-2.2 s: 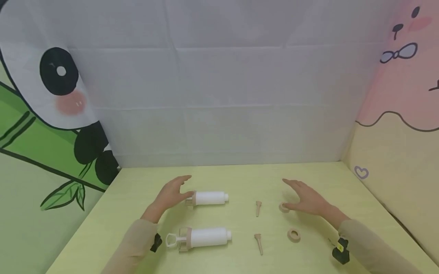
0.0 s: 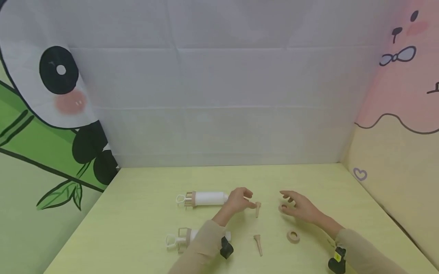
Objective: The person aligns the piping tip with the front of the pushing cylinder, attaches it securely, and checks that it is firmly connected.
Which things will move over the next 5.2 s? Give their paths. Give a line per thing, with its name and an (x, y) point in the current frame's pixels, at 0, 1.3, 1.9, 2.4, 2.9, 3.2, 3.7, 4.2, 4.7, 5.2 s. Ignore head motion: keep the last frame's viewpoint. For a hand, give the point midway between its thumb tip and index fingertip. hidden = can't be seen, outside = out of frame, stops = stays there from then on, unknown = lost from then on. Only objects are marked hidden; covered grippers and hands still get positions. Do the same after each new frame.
slender beige piping tip: (258, 209) (259, 211) (259, 213) (261, 214) (258, 205) (252, 200) (247, 192) (246, 187) (252, 189) (257, 188)
small beige coupler ring: (283, 209) (284, 207) (283, 208) (283, 208) (277, 204) (270, 200) (260, 194) (254, 192) (254, 188) (252, 186)
left hand: (248, 200) (251, 207) (253, 207) (253, 207) (249, 197) (244, 192) (235, 186) (235, 182) (242, 186) (244, 188)
right hand: (274, 199) (273, 205) (274, 207) (274, 207) (268, 203) (261, 201) (252, 194) (247, 191) (247, 187) (246, 186)

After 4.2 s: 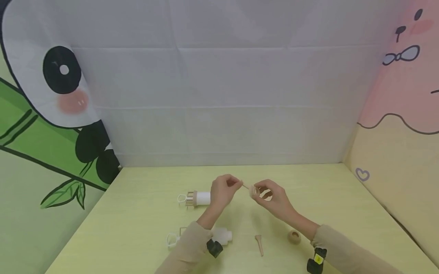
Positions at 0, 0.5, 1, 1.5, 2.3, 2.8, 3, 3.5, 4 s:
slender beige piping tip: (247, 187) (253, 189) (257, 188) (259, 189) (259, 192) stops
left hand: (235, 182) (242, 186) (244, 188) (245, 188) (244, 191) (235, 191) (226, 189) (203, 189) (195, 191)

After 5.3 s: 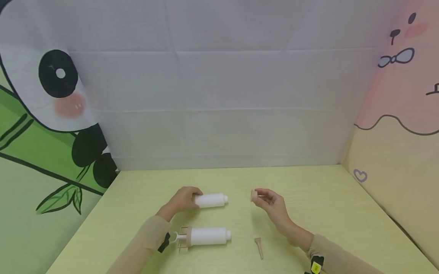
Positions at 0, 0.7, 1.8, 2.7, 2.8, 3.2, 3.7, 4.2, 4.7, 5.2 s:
small white piping cylinder with plunger: (206, 201) (205, 201) (222, 198) (226, 200) (227, 201) (227, 196) (227, 192) (230, 193) (228, 189) (224, 188)
small beige coupler ring: (254, 196) (254, 196) (252, 196) (245, 196) stops
left hand: (195, 201) (195, 202) (203, 198) (207, 198) stops
right hand: (248, 194) (248, 195) (246, 195) (239, 195) stops

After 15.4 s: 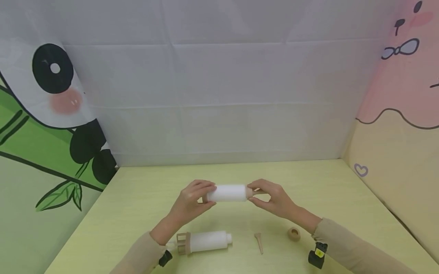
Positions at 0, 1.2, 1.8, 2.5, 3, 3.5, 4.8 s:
small white piping cylinder with plunger: (224, 193) (225, 194) (222, 193) (209, 185) (202, 187) (201, 194) (200, 196)
slender beige piping tip: (259, 192) (261, 193) (258, 192) (242, 183) (231, 186) (230, 194) (228, 195)
small beige coupler ring: (249, 193) (250, 194) (248, 192) (231, 183) (223, 186) (222, 194) (221, 195)
left hand: (210, 196) (211, 197) (209, 195) (196, 187) (191, 188) (190, 193) (191, 189)
right hand: (242, 193) (245, 195) (243, 193) (247, 191) (249, 193) (248, 193) (252, 196)

